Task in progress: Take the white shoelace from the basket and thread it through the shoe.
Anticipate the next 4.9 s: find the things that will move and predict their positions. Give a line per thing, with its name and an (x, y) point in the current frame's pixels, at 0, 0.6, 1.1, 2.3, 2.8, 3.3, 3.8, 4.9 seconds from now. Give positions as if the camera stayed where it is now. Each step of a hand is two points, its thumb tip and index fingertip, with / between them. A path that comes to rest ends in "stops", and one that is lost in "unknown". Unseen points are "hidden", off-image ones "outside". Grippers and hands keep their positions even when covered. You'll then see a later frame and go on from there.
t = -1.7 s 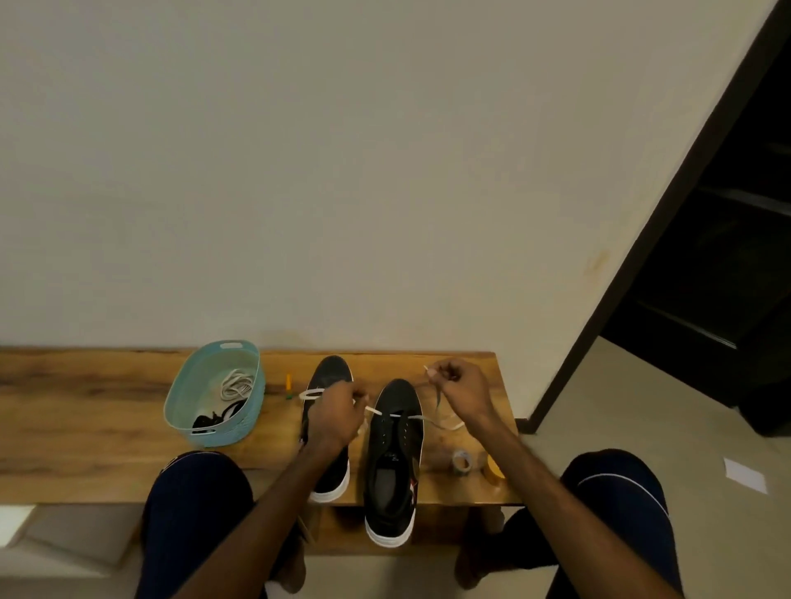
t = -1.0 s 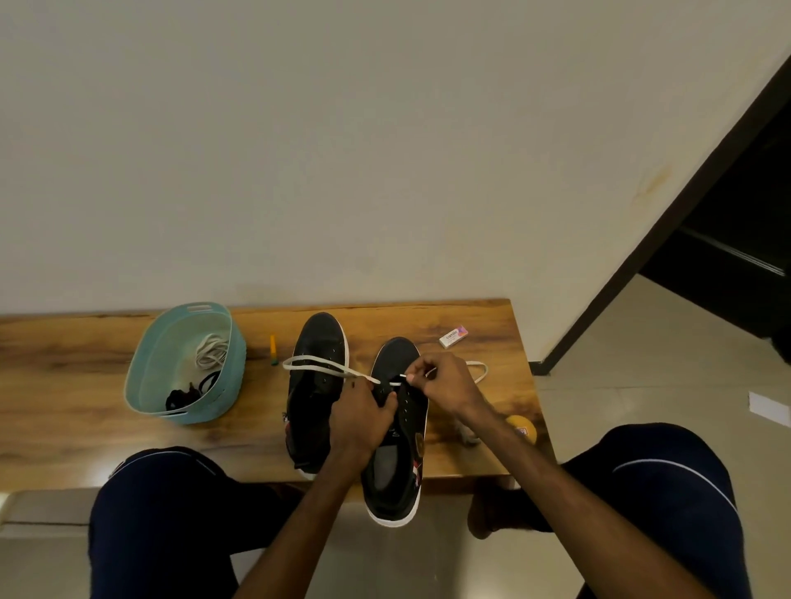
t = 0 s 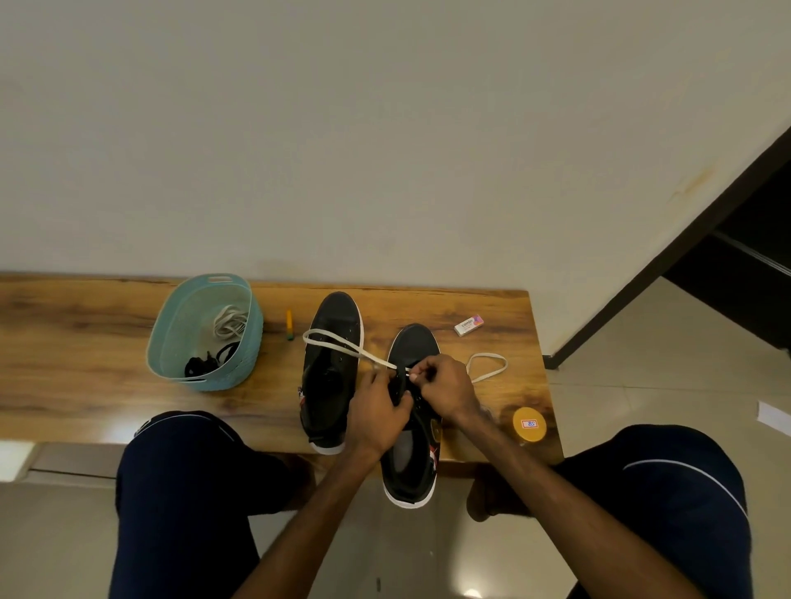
white shoelace: (388, 366) (392, 369) (386, 371) (394, 372) (384, 377) (382, 377) (345, 355) (346, 397)
left hand: (410, 390)/(398, 372) (403, 384)/(399, 379) (340, 354)/(345, 350) (398, 387)/(394, 391) (330, 345)/(328, 364) (360, 364)/(362, 378) (334, 371)/(337, 363) (353, 347)/(351, 337)
right hand: (415, 378)/(411, 379) (414, 380)/(409, 383) (401, 391)/(410, 372) (407, 392)/(425, 393) (407, 392)/(433, 389) (403, 385)/(421, 373) (352, 359)/(364, 338) (348, 398)/(335, 373)

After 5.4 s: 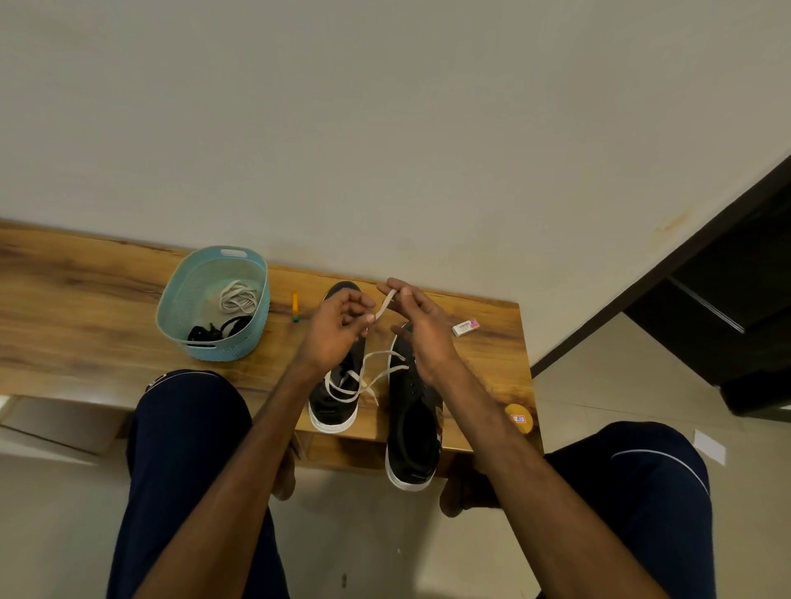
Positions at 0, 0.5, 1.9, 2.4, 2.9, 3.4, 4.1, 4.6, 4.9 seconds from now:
white shoelace: (368, 374) (345, 383) (345, 380) (345, 380) (346, 381) (430, 371) (419, 372) (422, 369) (427, 370)
left hand: (372, 315)/(372, 306) (376, 315)/(384, 327) (425, 362)/(420, 362) (425, 366)/(420, 363) (422, 368)/(420, 366) (425, 391)/(398, 345) (424, 395)/(384, 352) (429, 397)/(394, 355) (423, 393)/(403, 371)
right hand: (402, 293)/(388, 284) (365, 354)/(354, 342) (441, 388)/(431, 373) (442, 389)/(431, 370) (439, 367)/(431, 370) (538, 332)/(536, 331) (469, 366)/(462, 369) (496, 394)/(496, 398) (491, 363)/(485, 352)

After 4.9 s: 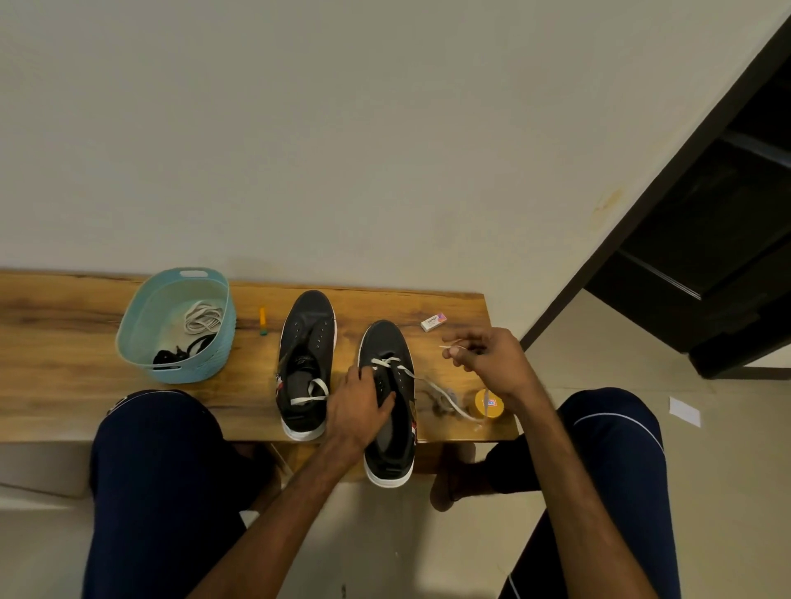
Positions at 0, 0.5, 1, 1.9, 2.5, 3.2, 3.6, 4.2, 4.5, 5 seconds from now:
white shoelace: (392, 364) (379, 364) (375, 365) (386, 366) (365, 371) (316, 388) (319, 388) (318, 388) (361, 376) (368, 373)
left hand: (393, 389)/(372, 370) (365, 377)/(366, 370) (365, 367)/(370, 377) (367, 378)/(358, 374) (325, 316)/(332, 340) (303, 323)/(311, 353) (308, 325)/(316, 356) (303, 323)/(314, 356) (311, 337)/(303, 361) (352, 335)/(360, 331)
right hand: (451, 350)/(445, 341) (389, 369)/(386, 373) (381, 374)/(384, 372) (385, 388)/(414, 380) (388, 386)/(403, 389) (325, 378)/(337, 374) (331, 392)/(336, 385) (336, 347)/(339, 354) (375, 276)/(377, 273) (360, 335)/(360, 326)

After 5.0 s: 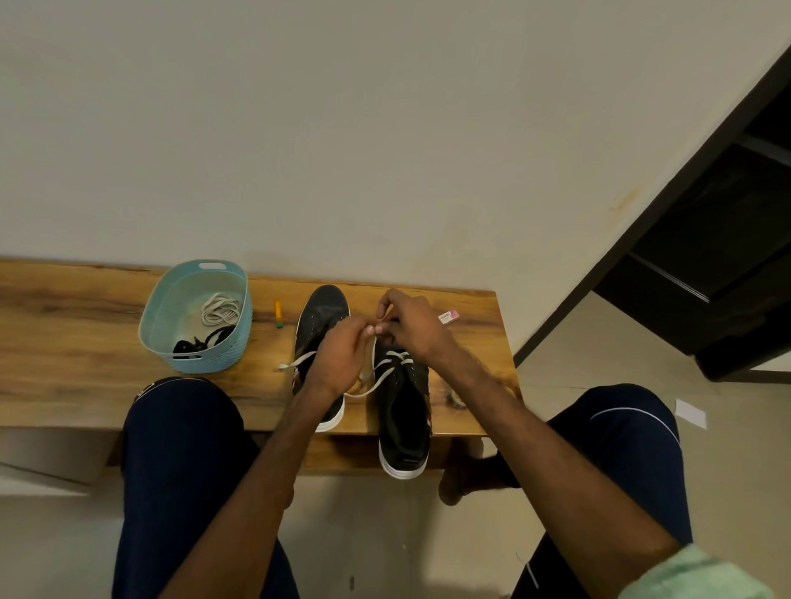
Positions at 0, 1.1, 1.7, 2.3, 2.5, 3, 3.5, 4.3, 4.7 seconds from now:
white shoelace: (387, 366) (408, 358) (409, 356) (400, 357) (394, 358) (401, 358) (394, 360) (398, 358) (402, 358)
left hand: (372, 328)/(379, 324) (407, 357)/(405, 358) (409, 362)/(407, 360) (405, 385)/(366, 353) (399, 392)/(364, 356) (397, 393)/(366, 363) (392, 390)/(371, 367) (388, 379)/(372, 365) (400, 378)/(378, 360)
right hand: (379, 328)/(380, 319) (434, 390)/(417, 371) (424, 367)/(417, 369) (468, 303)/(463, 303) (417, 361)/(416, 362) (435, 349)/(432, 357) (407, 364)/(418, 374) (414, 371)/(420, 376) (431, 361)/(444, 370)

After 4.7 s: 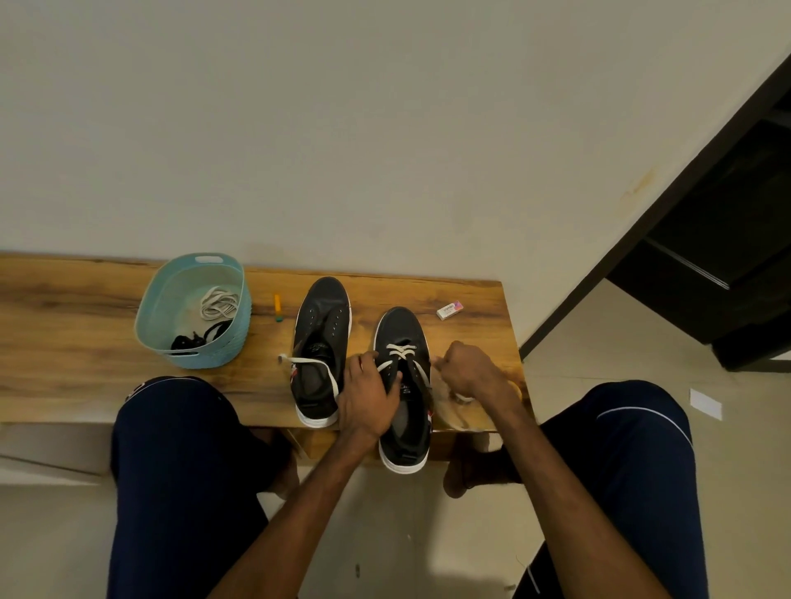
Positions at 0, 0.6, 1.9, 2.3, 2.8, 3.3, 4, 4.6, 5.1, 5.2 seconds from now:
white shoelace: (400, 353) (401, 354) (395, 355) (393, 354) (398, 352) (393, 361) (394, 364) (389, 365) (371, 388) (369, 384)
left hand: (398, 374)/(376, 355) (407, 368)/(388, 362) (378, 362)/(383, 368) (371, 364)/(377, 362) (387, 363)/(387, 365) (344, 333)/(352, 334) (344, 322)/(354, 340) (366, 386)/(367, 390) (370, 396)/(371, 397) (371, 395)/(371, 397)
right hand: (430, 356)/(444, 365) (448, 334)/(451, 339) (398, 369)/(398, 370) (397, 367)/(396, 364) (399, 365)/(399, 374) (397, 382)/(430, 363) (402, 382)/(421, 388) (398, 382)/(415, 382) (383, 371)/(377, 355) (379, 361)/(376, 351)

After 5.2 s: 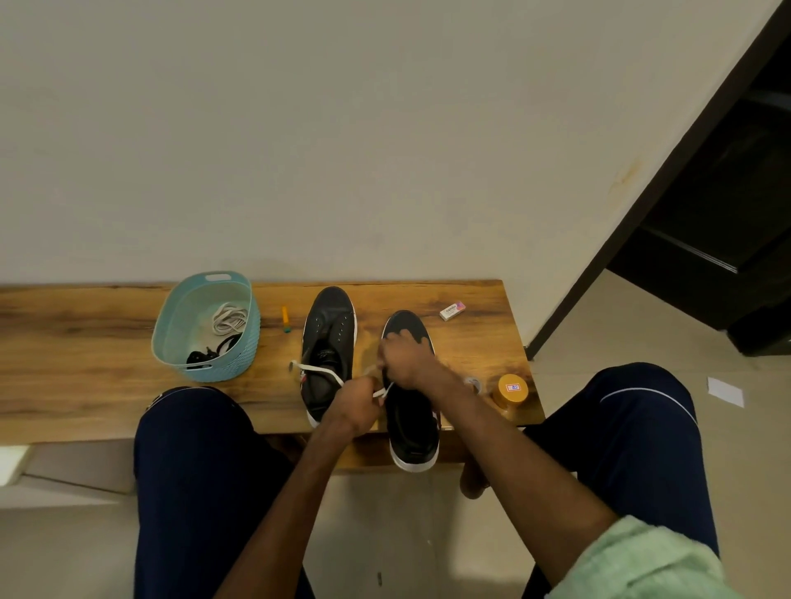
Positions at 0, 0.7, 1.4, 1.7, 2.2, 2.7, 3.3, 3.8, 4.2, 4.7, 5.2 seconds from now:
white shoelace: (377, 387) (393, 357) (384, 361) (380, 359) (374, 381) (370, 384) (372, 386) (387, 375) (404, 357) stops
left hand: (379, 397)/(380, 399) (359, 334)/(369, 337) (338, 314)/(355, 322) (360, 320)/(373, 328) (352, 326)/(364, 319) (359, 320)/(380, 321) (353, 327)/(362, 327) (345, 317)/(347, 311) (409, 373)/(414, 367) (417, 370)/(413, 359) (417, 390)/(392, 354)
right hand: (385, 363)/(382, 354) (378, 251)/(367, 248) (372, 391)/(360, 394) (374, 387)/(360, 389) (367, 370)/(361, 370) (370, 351)/(370, 350) (363, 341)/(361, 338) (411, 391)/(423, 374) (432, 377)/(423, 365) (430, 377)/(420, 369) (436, 355)/(432, 353)

